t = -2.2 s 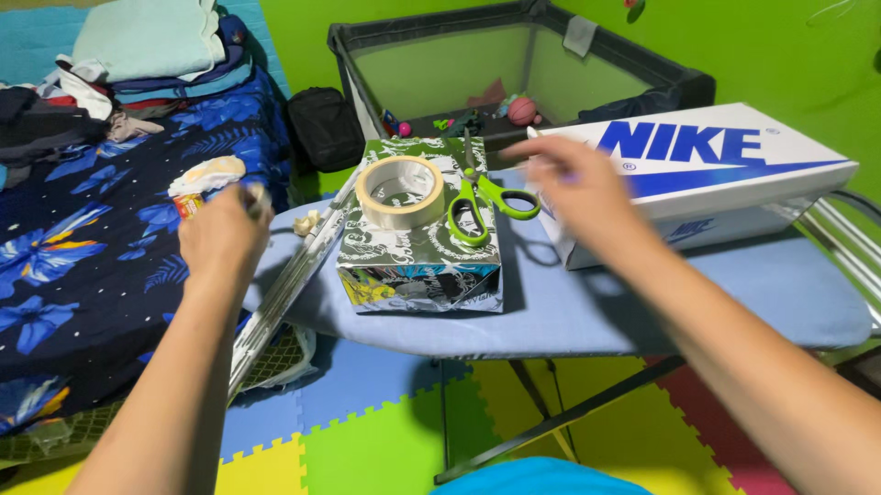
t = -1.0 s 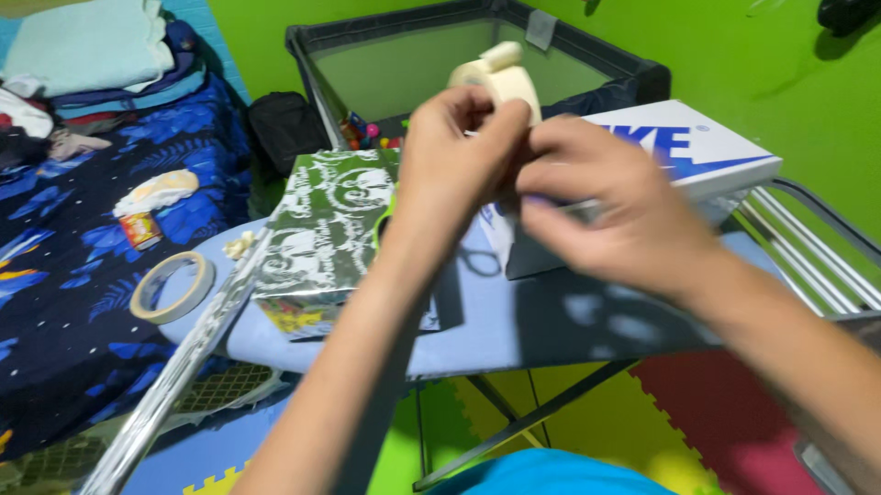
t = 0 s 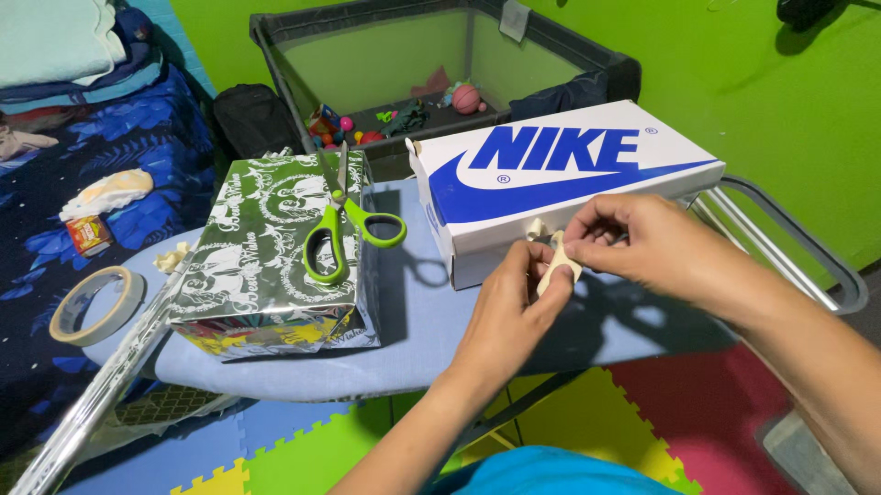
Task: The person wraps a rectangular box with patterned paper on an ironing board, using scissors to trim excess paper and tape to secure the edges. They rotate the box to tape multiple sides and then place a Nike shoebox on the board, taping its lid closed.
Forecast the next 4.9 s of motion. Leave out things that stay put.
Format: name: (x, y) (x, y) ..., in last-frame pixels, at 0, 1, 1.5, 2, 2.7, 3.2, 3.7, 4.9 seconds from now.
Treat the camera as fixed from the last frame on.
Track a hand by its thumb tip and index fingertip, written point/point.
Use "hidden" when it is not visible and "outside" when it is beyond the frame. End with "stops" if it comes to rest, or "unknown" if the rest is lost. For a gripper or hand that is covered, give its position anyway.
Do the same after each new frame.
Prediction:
cream masking tape roll: (556, 268) (466, 340) (120, 387) (84, 319) (125, 304) (54, 231) (231, 155) (532, 265)
small scrap of masking tape: (557, 239) (453, 199) hidden hidden hidden hidden hidden hidden
left hand: (568, 274)/(552, 267) (446, 282)/(455, 281) (77, 318)/(117, 322) (30, 254)/(61, 257) (72, 247)/(101, 252) (55, 195)/(32, 172) (288, 158)/(186, 68) (530, 298)/(529, 251)
right hand: (574, 251)/(575, 250) (463, 195)/(463, 186) (202, 222)/(201, 206) (202, 237)/(199, 235) (197, 236)/(180, 231) (78, 88)/(110, 110) (307, 104)/(297, 65) (579, 177)/(579, 183)

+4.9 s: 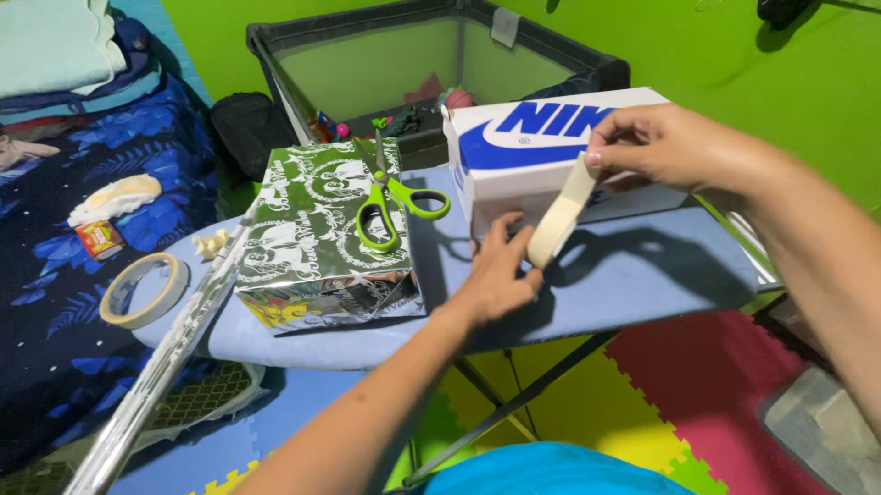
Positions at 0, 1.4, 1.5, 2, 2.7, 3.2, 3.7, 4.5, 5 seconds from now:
cream masking tape roll: (546, 245) (545, 247) (561, 242) (556, 239) (550, 234) (579, 256) (624, 237) (623, 223) (608, 218)
green-handled scissors: (387, 193) (387, 193) (387, 193) (392, 199) (600, 4) (638, 176) (664, 178) (800, 173) (752, 275)
cut strip of masking tape: (574, 190) (571, 196) (585, 189) (572, 177) (554, 162) (583, 145) (584, 193) (593, 181) (616, 139)
left hand: (543, 279)/(539, 235) (600, 167)/(581, 166) (611, 161)/(590, 156) (613, 168)/(593, 182) (567, 139)/(558, 150) (603, 140)/(593, 148) (558, 169)/(558, 178) (626, 108)/(613, 124) (636, 85)/(618, 96)
right hand: (590, 156)/(589, 163) (599, 153)/(582, 119) (595, 142)/(574, 96) (374, 227)/(422, 195) (613, 49)/(623, 3) (600, 234)/(628, 180) (654, 226)/(659, 180) (782, 197)/(757, 197) (740, 344)/(810, 273)

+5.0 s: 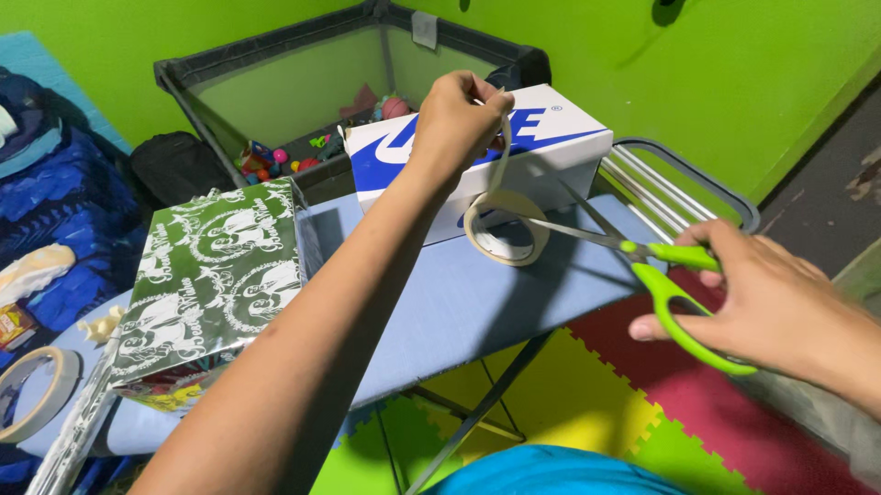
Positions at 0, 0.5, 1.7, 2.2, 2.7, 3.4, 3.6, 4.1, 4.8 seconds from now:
cream masking tape roll: (505, 228) (496, 233) (497, 238) (497, 238) (497, 238) (524, 255) (522, 263) (503, 267) (503, 267)
green-handled scissors: (650, 261) (569, 222) (604, 206) (658, 218) (599, 243) (590, 237) stops
cut strip of masking tape: (502, 148) (511, 150) (457, 140) (468, 236) (470, 252) (427, 231) (432, 237) (476, 313) (447, 221)
left hand: (508, 94)/(496, 106) (503, 93)/(495, 108) (436, 91)/(433, 112) (443, 194)/(442, 204) (460, 205)/(467, 230) (389, 207)/(434, 213) (408, 217)/(431, 211) (484, 349)/(478, 205) (446, 241)/(442, 236)
right hand: (646, 331)/(701, 250) (556, 281)/(616, 221) (599, 256)/(647, 224) (648, 246)/(690, 247) (587, 259)/(628, 246) (549, 288)/(532, 257) (527, 284)/(524, 267) (475, 272)/(478, 276) (452, 214)/(454, 214)

